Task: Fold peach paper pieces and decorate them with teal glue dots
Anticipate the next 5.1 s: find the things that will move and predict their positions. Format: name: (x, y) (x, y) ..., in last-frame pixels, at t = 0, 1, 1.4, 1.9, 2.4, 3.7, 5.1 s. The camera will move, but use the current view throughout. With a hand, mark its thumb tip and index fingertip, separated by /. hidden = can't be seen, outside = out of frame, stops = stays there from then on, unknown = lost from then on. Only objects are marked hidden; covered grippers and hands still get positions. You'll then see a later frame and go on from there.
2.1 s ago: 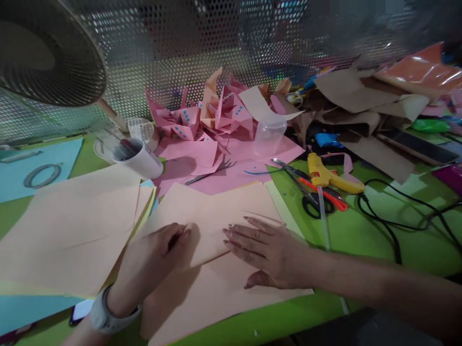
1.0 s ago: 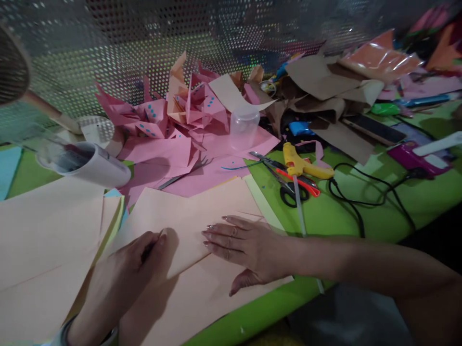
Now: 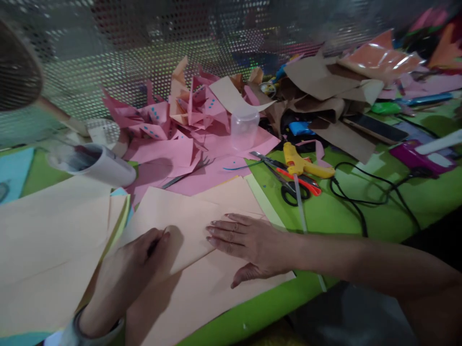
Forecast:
folded peach paper sheet: (189, 227) (188, 228) (185, 230) (187, 240) (187, 242) (192, 228) (173, 263)
left hand: (166, 237)/(161, 250) (166, 238)/(159, 250) (212, 280)/(204, 234) (224, 322)/(210, 249) outside/(164, 299) (179, 306)/(182, 252) (120, 334)/(142, 269)
right hand: (231, 286)/(208, 242) (232, 288)/(207, 244) (231, 285)/(209, 243) (238, 288)/(216, 236) (265, 266)/(244, 215) (198, 203)/(203, 193) (241, 256)/(233, 222)

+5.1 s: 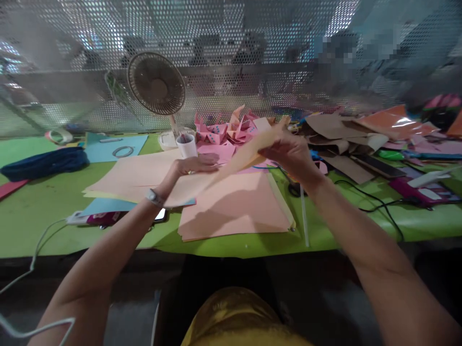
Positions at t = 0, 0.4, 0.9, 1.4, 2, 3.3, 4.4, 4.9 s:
folded peach paper sheet: (235, 161) (235, 212) (241, 197) (235, 195) (238, 197) (242, 190) stops
left hand: (211, 180)/(215, 173) (203, 213)/(219, 207) (218, 210)/(229, 209) (193, 202)/(204, 202) (206, 222)/(209, 223) (237, 234)/(243, 206) stops
right hand: (261, 155)/(259, 155) (261, 203)/(254, 206) (260, 202)/(256, 204) (257, 199)/(259, 205) (260, 206)/(257, 207) (253, 194)/(263, 198) (256, 195)/(264, 198) (266, 184)/(266, 190)

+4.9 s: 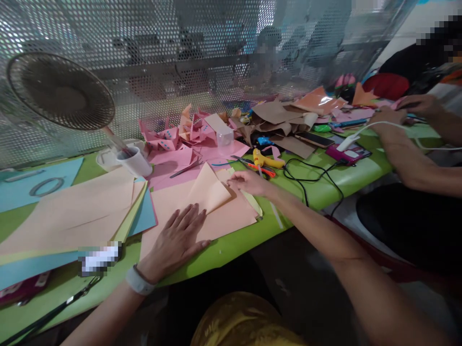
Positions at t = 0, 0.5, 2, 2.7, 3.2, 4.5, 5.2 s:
left hand: (207, 243)/(207, 212) (209, 245)/(205, 214) (214, 225)/(205, 195) (215, 224)/(204, 195) (213, 222)/(206, 195) (183, 249)/(192, 219) unknown
right hand: (227, 181)/(229, 187) (209, 244)/(202, 209) (206, 205)/(199, 188) (197, 178)/(196, 169) (207, 205)/(200, 190) (272, 168)/(263, 156) (288, 158)/(273, 152)

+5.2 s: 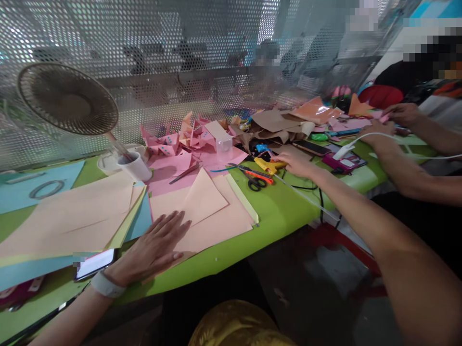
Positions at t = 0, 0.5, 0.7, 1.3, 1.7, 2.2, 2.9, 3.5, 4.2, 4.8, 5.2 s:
orange and black utility knife: (258, 176) (255, 172) (251, 170) (242, 181) (240, 187) (238, 199) (240, 204) (234, 207) (232, 209) (224, 213) (222, 214)
right hand: (286, 166)/(271, 160) (262, 181)/(257, 175) (261, 179)/(258, 172) (243, 185)/(252, 187) (241, 193)/(246, 190) (249, 200)/(238, 191) (252, 203)/(241, 197) (247, 207)/(237, 199) (244, 210)/(233, 203) (236, 215)/(227, 206) (234, 216)/(224, 207)

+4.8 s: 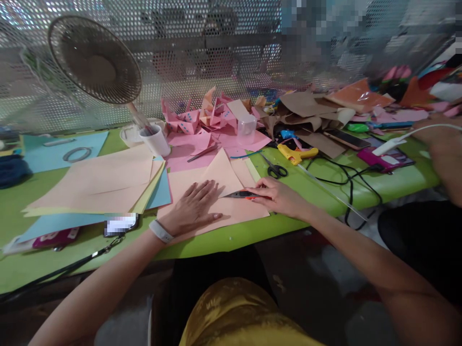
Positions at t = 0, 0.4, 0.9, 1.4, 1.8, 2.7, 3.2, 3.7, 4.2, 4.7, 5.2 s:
orange and black utility knife: (245, 194) (243, 195) (248, 192) (244, 194) (240, 196) (232, 201) (228, 202) (222, 204) (216, 208) (224, 205) (287, 178)
left hand: (221, 218)/(223, 189) (221, 216)/(221, 186) (217, 201)/(224, 182) (198, 199)/(211, 189) (198, 198)/(210, 189) (198, 199)/(210, 189) (198, 198)/(208, 185) (195, 196)/(208, 184) (195, 196)/(207, 184) (197, 197)/(206, 183) (201, 206)/(207, 185)
right hand: (253, 200)/(244, 190) (251, 200)/(242, 190) (252, 198)/(244, 189) (250, 199)/(241, 190) (248, 201)/(239, 193) (241, 206)/(232, 196) (236, 207)/(227, 197) (231, 208)/(222, 199) (225, 210)/(216, 202) (235, 210)/(224, 200) (285, 181)/(283, 172)

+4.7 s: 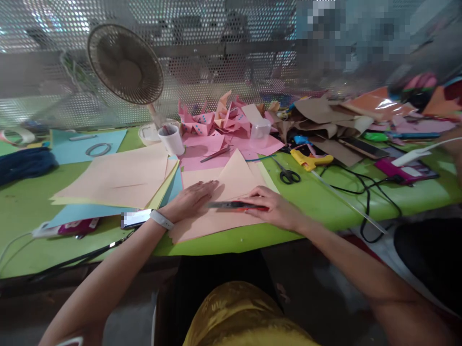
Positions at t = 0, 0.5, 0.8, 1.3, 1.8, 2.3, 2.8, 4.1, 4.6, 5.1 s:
folded peach paper sheet: (236, 179) (235, 183) (234, 186) (234, 186) (234, 186) (233, 178) (233, 182) (226, 180) stops
peach paper cut piece: hidden (238, 180) (235, 173) (214, 164) (218, 156) (207, 159) stops
orange and black utility knife: (240, 205) (302, 182) (315, 188) stops
left hand: (209, 196)/(219, 183) (214, 205)/(220, 185) (206, 196)/(217, 190) (193, 174)/(203, 169) (199, 163)/(207, 161) (211, 173)/(208, 168) (226, 189)/(217, 181) (209, 200)/(221, 193) (210, 201)/(222, 197) (221, 196)/(222, 197)
right hand: (247, 211)/(237, 200) (298, 186)/(297, 177) (253, 183)/(246, 175) (235, 160)/(232, 162) unknown

